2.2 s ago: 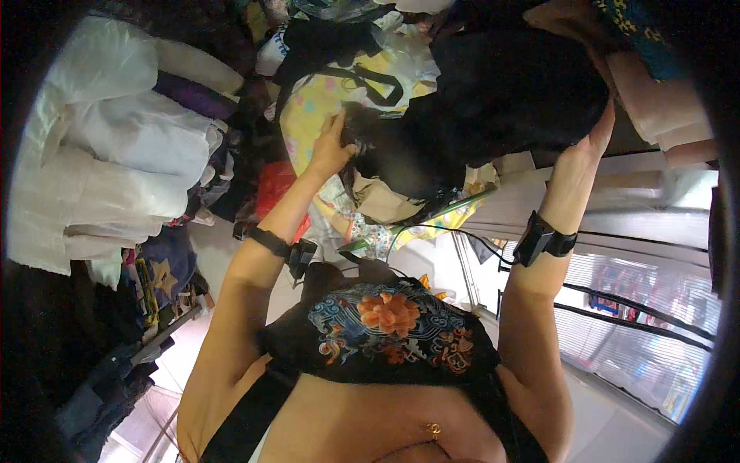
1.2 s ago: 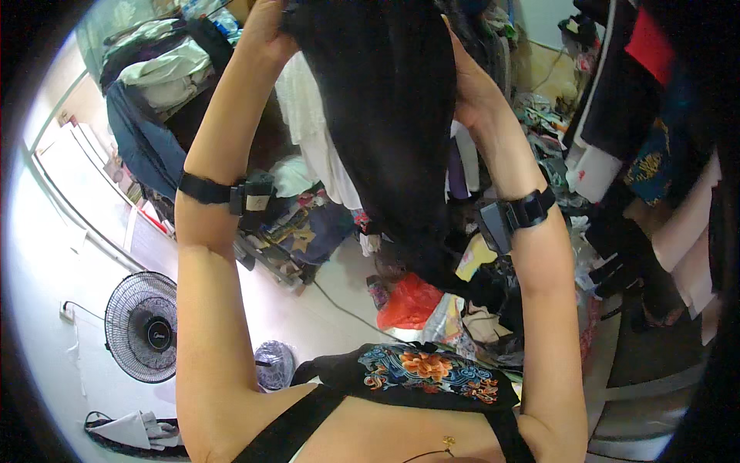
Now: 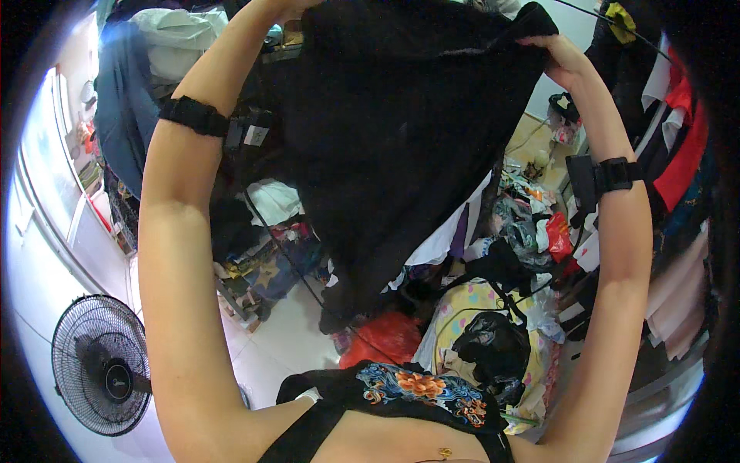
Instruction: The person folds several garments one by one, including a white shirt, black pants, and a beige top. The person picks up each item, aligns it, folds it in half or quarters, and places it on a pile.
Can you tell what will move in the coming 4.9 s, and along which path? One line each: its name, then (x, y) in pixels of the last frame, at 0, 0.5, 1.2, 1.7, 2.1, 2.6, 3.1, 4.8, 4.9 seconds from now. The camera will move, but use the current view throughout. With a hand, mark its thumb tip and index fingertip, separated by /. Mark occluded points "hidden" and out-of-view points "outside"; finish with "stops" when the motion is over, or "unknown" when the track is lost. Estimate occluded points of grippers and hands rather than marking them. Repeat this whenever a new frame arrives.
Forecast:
black pants: (393, 133) (406, 145) (388, 157) (419, 167) (411, 173) (383, 207) (403, 200) (417, 188) (426, 188)
left hand: outside outside (358, 53)/(362, 49) (288, 58)/(292, 52) (311, 18)/(317, 22) (300, 74)/(305, 79) (331, 59)/(340, 83) (318, 70)/(329, 59) (315, 79)/(340, 50)
right hand: (524, 38)/(516, 30) (541, 57)/(535, 33) (509, 60)/(500, 49) (537, 70)/(526, 64) (540, 72)/(536, 75) (503, 118)/(493, 117) (528, 115)/(514, 121) (543, 136)/(553, 143) (557, 141)/(568, 147)

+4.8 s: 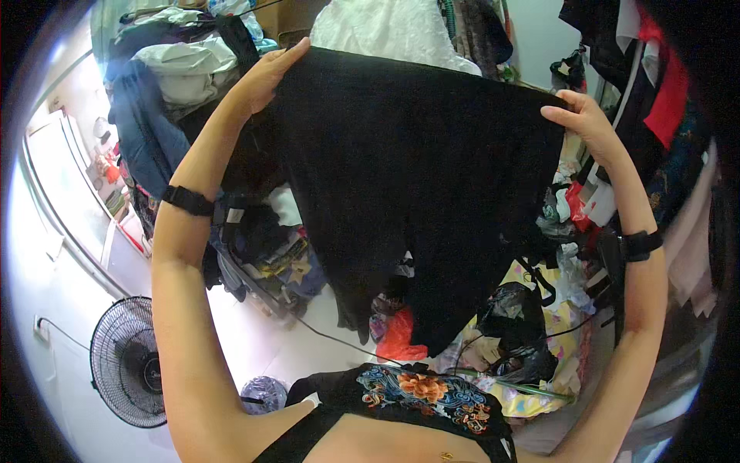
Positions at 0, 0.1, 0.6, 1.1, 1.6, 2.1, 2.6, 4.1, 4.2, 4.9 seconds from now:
black pants: (416, 179) (425, 178) (471, 214) (474, 274) (480, 306) (492, 299) (476, 309) (410, 305) (410, 305) (438, 316)
left hand: (300, 73)/(310, 59) (299, 82)/(318, 48) (374, 56)/(388, 79) (391, 178)/(408, 190) (391, 283)/(402, 279) (455, 345)/(468, 322) (433, 281)/(449, 285) (426, 295)/(434, 274) (427, 294)/(434, 272) (413, 297)/(423, 272)
right hand: (544, 110)/(557, 115) (561, 113)/(573, 119) (625, 175)/(621, 168) (617, 273)/(622, 268) (586, 286)/(593, 274) (551, 274)/(550, 259) (562, 288)/(551, 270) (434, 295)/(444, 288) (440, 292)/(446, 287) (549, 312)/(543, 288)

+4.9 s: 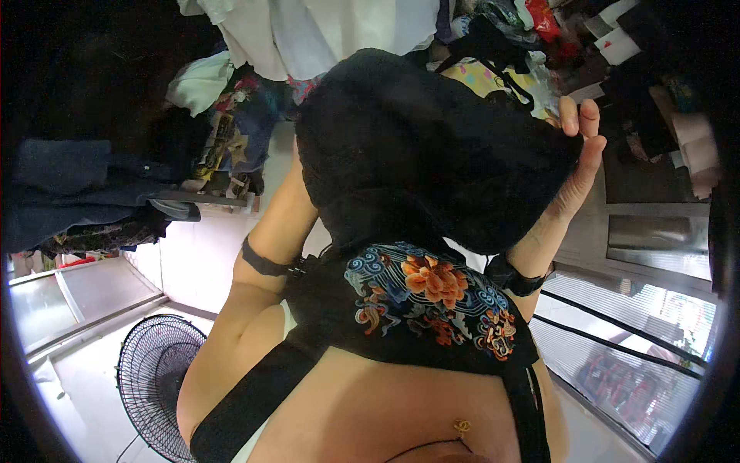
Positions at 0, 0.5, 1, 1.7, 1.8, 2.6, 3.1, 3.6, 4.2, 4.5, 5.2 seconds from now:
black pants: (422, 150) (412, 139) (407, 138) (422, 131) (421, 123) (415, 57) (421, 59) (403, 54) (396, 45) (403, 44) (479, 86)
left hand: (373, 129)/(376, 92) (369, 120)/(371, 84) (362, 119)/(359, 88) (299, 83)/(304, 63) (276, 73)/(282, 52) outside outside outside outside outside (398, 38)/(401, 19)
right hand: (596, 143)/(578, 104) (523, 158)/(522, 107) (517, 151)/(512, 124) (551, 122)/(548, 99) (561, 117)/(557, 95) (561, 19)/(546, 14) (546, 21)/outside outside outside outside (590, 44)/(563, 18)

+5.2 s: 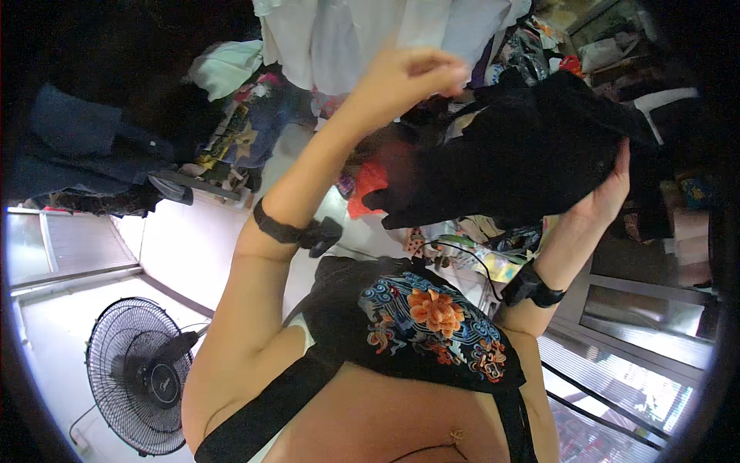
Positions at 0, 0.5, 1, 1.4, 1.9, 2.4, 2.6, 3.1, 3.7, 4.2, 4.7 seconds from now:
black pants: (515, 150) (531, 165) (509, 166) (510, 154) (562, 202) (602, 321) (609, 320) (575, 179) (432, 125) (434, 126) (419, 112)
left hand: (464, 91)/(466, 70) (409, 172)/(420, 164) (371, 158)/(378, 160) (407, 149)/(409, 131) (460, 239)/(483, 196) (443, 431)/(522, 408) (473, 428)/(554, 390) (580, 214)/(570, 128) (340, 39)/(342, 39) (304, 0)/(268, 7) outside
right hand: (622, 137)/(605, 109) (638, 148)/(627, 124) (633, 154)/(622, 130) (602, 140)/(583, 109) (641, 229)/(636, 184) (645, 292)/(670, 258) (647, 292)/(674, 263) (610, 167)/(636, 132) (491, 188)/(509, 152) (538, 142)/(539, 128) (576, 80)/(570, 76)

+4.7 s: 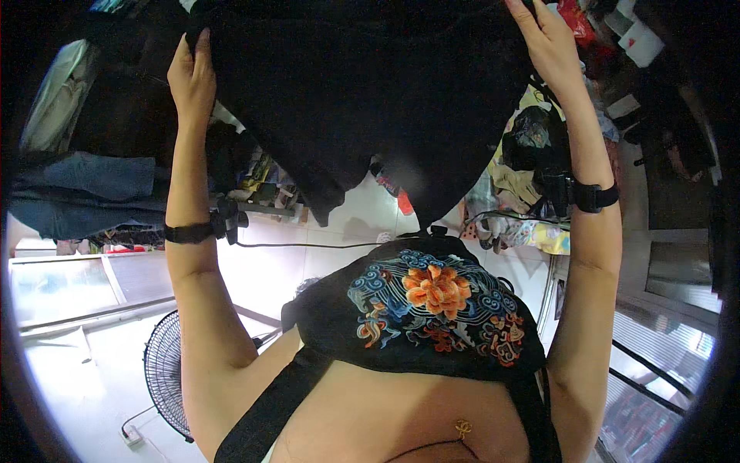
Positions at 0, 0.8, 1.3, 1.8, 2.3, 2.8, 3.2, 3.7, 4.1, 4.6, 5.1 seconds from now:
black pants: (370, 93) (395, 85) (395, 91) (413, 69) (352, 150) (354, 229) (342, 212) (306, 146) (228, 68) hidden hidden
left hand: (206, 37)/(212, 40) (347, 23)/(369, 21) (381, 59)/(371, 35) (378, 155)/(376, 132) (242, 161)/(299, 138) (291, 217)/(315, 210) (279, 219)/(303, 208) (283, 126)/(298, 120) (179, 61)/(186, 56) (247, 107)/(249, 107) (542, 138)/(544, 129)
right hand: outside outside/(392, 2) (368, 57)/(379, 13) outside (435, 53)/(377, 85) (380, 175)/(363, 175) (347, 142)/(333, 160) (298, 117)/(286, 129) (347, 91)/(343, 97) (526, 129)/(521, 131) (586, 156)/(591, 141)

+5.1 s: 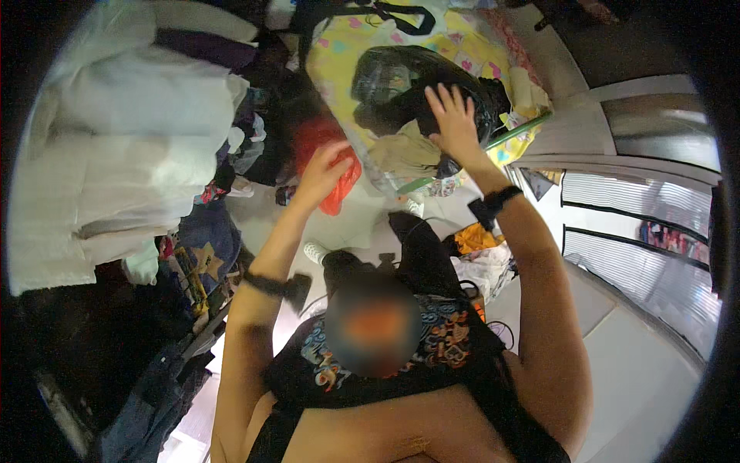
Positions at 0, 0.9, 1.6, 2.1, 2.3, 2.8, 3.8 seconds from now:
black strappy jumpsuit: (445, 106) (496, 69) (244, 216) (163, 414) (201, 424) (553, 333) (663, 314)
left hand: (346, 164)/(346, 144) (392, 18)/(448, 19) (108, 295)/(118, 246) unknown
right hand: (443, 125)/(441, 100) (555, 56)/(529, 38) (392, 99)/(353, 96) (194, 393)/(128, 272) (198, 402)/(214, 317) unknown

